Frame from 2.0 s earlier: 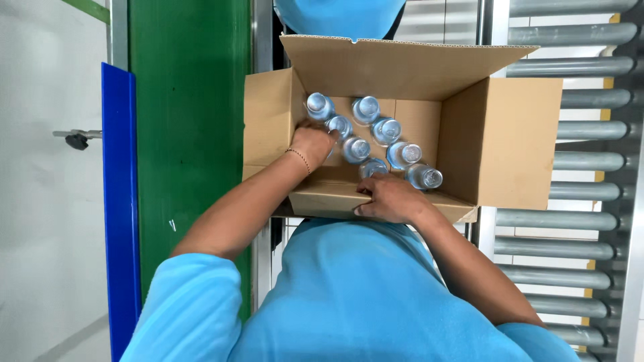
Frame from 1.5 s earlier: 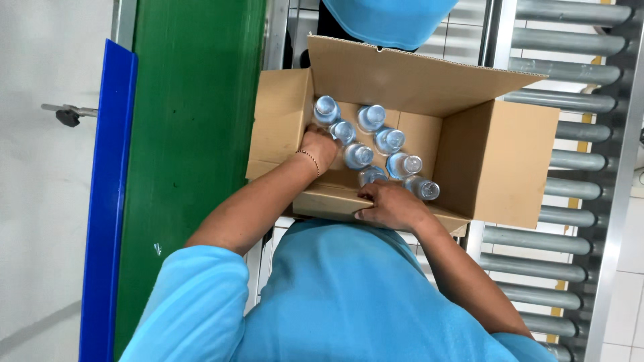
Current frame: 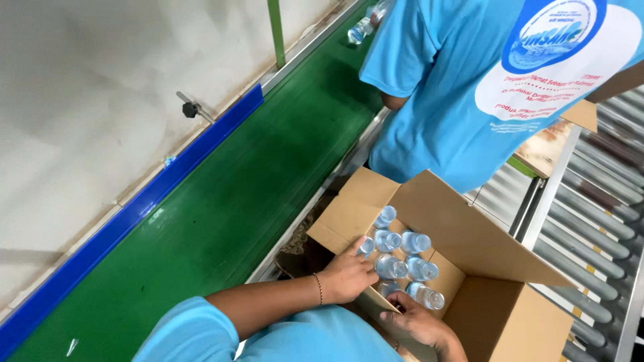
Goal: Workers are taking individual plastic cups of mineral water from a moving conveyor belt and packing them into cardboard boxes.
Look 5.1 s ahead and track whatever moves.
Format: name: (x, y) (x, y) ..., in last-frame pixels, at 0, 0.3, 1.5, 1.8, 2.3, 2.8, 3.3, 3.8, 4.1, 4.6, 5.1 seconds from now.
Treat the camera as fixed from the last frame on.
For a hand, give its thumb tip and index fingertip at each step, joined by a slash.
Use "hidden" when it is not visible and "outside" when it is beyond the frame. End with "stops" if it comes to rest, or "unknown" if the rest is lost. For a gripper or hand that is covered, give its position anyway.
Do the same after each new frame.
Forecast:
left hand: (362, 280)/(365, 281) (362, 282)/(365, 282) (357, 282)/(363, 280) (355, 287)/(362, 281) (350, 292)/(366, 279) (347, 291)/(364, 278) (348, 289)/(363, 279) (348, 290)/(360, 276) (360, 277)/(360, 280) (357, 278)/(357, 281) (352, 275)/(351, 281)
right hand: (385, 316)/(385, 309) (383, 315)/(385, 308) (380, 314)/(382, 306) (379, 314)/(383, 305) (377, 317)/(382, 307) (373, 311)/(377, 300) (372, 312)/(377, 302) (369, 312)/(376, 301) (378, 313)/(379, 307) (375, 313)/(377, 305) (379, 307)/(383, 310)

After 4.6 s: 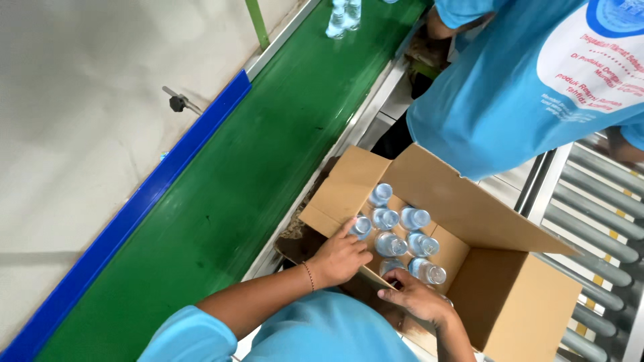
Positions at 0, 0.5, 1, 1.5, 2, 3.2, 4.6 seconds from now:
open cardboard box: (438, 256) (443, 251) (428, 245) (419, 229) (415, 233) (410, 226) (410, 226)
stack of clear water cups: (336, 24) (336, 24) (336, 24) (336, 24) (336, 24) (357, 235) (350, 242)
stack of clear water cups: hidden (361, 51) (361, 51) (361, 51) (361, 51) (361, 51) (296, 131)
left hand: (360, 259)/(360, 262) (355, 256)/(354, 262) (345, 254)/(345, 257) (345, 241)/(344, 238) (283, 136)/(280, 129) (360, 232)/(369, 226) (275, 137)/(267, 121)
right hand: (379, 292)/(382, 284) (384, 286)/(388, 288) (379, 276)/(388, 280) (371, 266)/(374, 261) (369, 269)/(378, 262) (382, 265)/(384, 263) (405, 286)/(404, 285)

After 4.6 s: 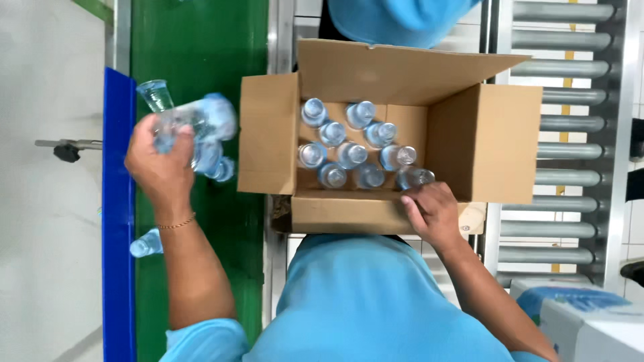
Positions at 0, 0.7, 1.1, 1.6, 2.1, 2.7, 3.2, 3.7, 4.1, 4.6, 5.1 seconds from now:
stack of clear water cups: (196, 121) (425, 128) (411, 145) stops
bunch of blue-lidded water cups: (148, 242) (148, 242) (148, 242) (164, 341) (155, 352) (150, 253) (288, 141) (339, 131) (332, 127) (332, 111) (332, 111)
bunch of blue-lidded water cups: (219, 168) (219, 168) (219, 168) (229, 270) (156, 248) (242, 276) (400, 201) (393, 193) (386, 169) stops
bunch of blue-lidded water cups: hidden hidden hidden hidden hidden (178, 314) (178, 314) (178, 314) (178, 314) (178, 314) (143, 356)
bunch of blue-lidded water cups: hidden hidden hidden hidden hidden hidden (185, 204) (185, 204) (185, 204) (185, 204) (224, 234)
left hand: (188, 128)/(165, 117) (420, 138)/(428, 115) (272, 167)/(269, 155) (167, 331)/(182, 326) (191, 350)/(176, 336) (175, 252)/(157, 258) (325, 159)/(282, 135) (357, 171)/(343, 145) (338, 162)/(331, 147) (173, 349)/(202, 309) (154, 357)/(164, 332)
right hand: (404, 199)/(402, 198) (466, 214)/(459, 216) (360, 197)/(361, 201) (252, 282)/(230, 265) (137, 263)/(149, 251) (252, 294)/(243, 280) (401, 233)/(388, 207) (387, 177)/(400, 157) (373, 115)/(397, 109) (205, 189)/(202, 172) (232, 251)/(233, 232)

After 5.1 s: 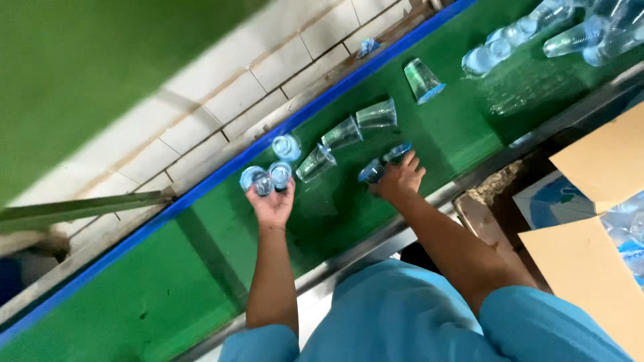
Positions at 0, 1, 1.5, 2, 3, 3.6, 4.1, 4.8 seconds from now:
bunch of blue-lidded water cups: (264, 179) (426, 88) outside outside outside stops
bunch of blue-lidded water cups: (385, 163) (459, 158) outside outside outside stops
bunch of blue-lidded water cups: hidden hidden (499, 175) (499, 175) (334, 171) (385, 118) (493, 172) (625, 185)
bunch of blue-lidded water cups: hidden hidden hidden (457, 160) (377, 177) (474, 244) (506, 234) (625, 262)
left hand: (250, 183)/(270, 175) (412, 95)/(407, 91) outside (632, 275)/(643, 264) (338, 205)/(334, 182) (405, 146)/(390, 103) (476, 222)/(477, 179) (280, 166)/(261, 153)
right hand: (378, 182)/(391, 170) (428, 180)/(435, 159) outside outside (366, 174)/(370, 181) (465, 273)/(473, 248) (488, 251)/(505, 212) (574, 224)/(579, 222)

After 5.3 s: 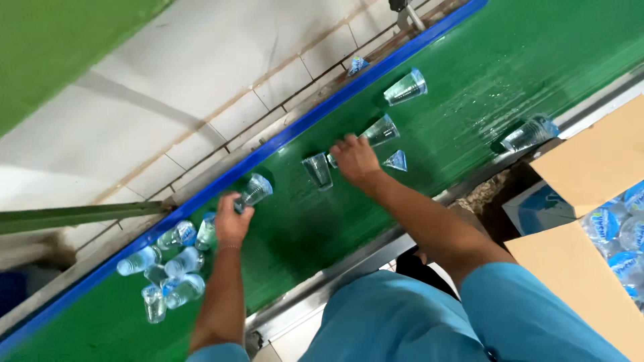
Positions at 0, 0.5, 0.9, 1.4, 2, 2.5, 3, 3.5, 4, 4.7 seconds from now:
bunch of blue-lidded water cups: (607, 290) (619, 284) (619, 284) (619, 284) hidden hidden hidden hidden hidden hidden
bunch of blue-lidded water cups: (253, 192) (282, 208) (355, 202) (565, 156) outside outside hidden hidden hidden hidden
bunch of blue-lidded water cups: (344, 153) (357, 159) (442, 194) (637, 330) outside outside outside stops
bunch of blue-lidded water cups: hidden hidden hidden hidden outside outside (432, 232) (313, 249) (292, 224) outside
bunch of blue-lidded water cups: hidden hidden hidden (624, 20) (624, 20) (624, 20) (624, 20) (414, 82) (415, 87) outside
left hand: (249, 208)/(239, 195) (270, 208)/(284, 206) (275, 179)/(253, 177) (423, 110)/(405, 100) outside (635, 318)/outside (396, 235)/(381, 201) (296, 238)/(299, 244) (271, 206)/(291, 227) (548, 183)/(557, 146)
right hand: (342, 159)/(336, 150) (334, 163)/(326, 156) (426, 175)/(439, 172) (557, 263)/(551, 227) outside outside outside (412, 94)/(405, 82) (394, 95)/(406, 76) outside

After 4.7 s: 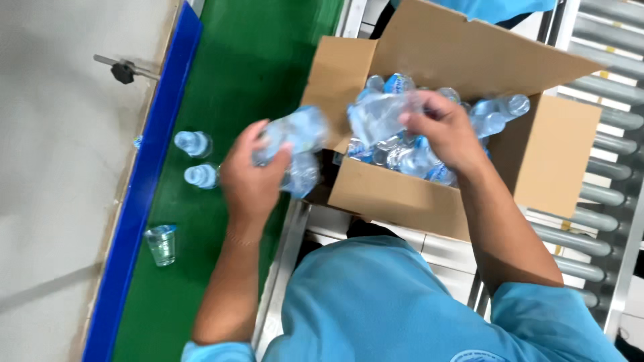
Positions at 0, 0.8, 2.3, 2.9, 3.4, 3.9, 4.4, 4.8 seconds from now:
bunch of blue-lidded water cups: (382, 116) (434, 100) (434, 100) (434, 100) (434, 100) hidden hidden hidden
bunch of blue-lidded water cups: (161, 244) (161, 244) (206, 214) (386, 82) (381, 90) stops
bunch of blue-lidded water cups: (197, 159) (197, 159) (311, 237) (490, 169) (449, 168) (445, 172) (442, 176) (439, 179)
bunch of blue-lidded water cups: hidden hidden (208, 127) (208, 127) (208, 127) (208, 127) (96, 261) (143, 203)
bunch of blue-lidded water cups: hidden hidden (259, 82) (259, 82) (259, 82) (163, 158) (205, 196) (219, 221)
left hand: (288, 148)/(265, 120) (244, 204)/(235, 185) (197, 200)/(170, 185) (389, 90)/(382, 67) (270, 139)/(257, 123) (159, 242)/(143, 235) (177, 251)/(151, 246) (202, 211)/(185, 198)
right hand: (398, 117)/(402, 102) (298, 138)/(290, 105) (313, 205)/(312, 198) (489, 150)/(498, 140) (443, 154)/(485, 134) (181, 202)/(151, 155) (229, 205)/(229, 193) (233, 237)/(246, 221)

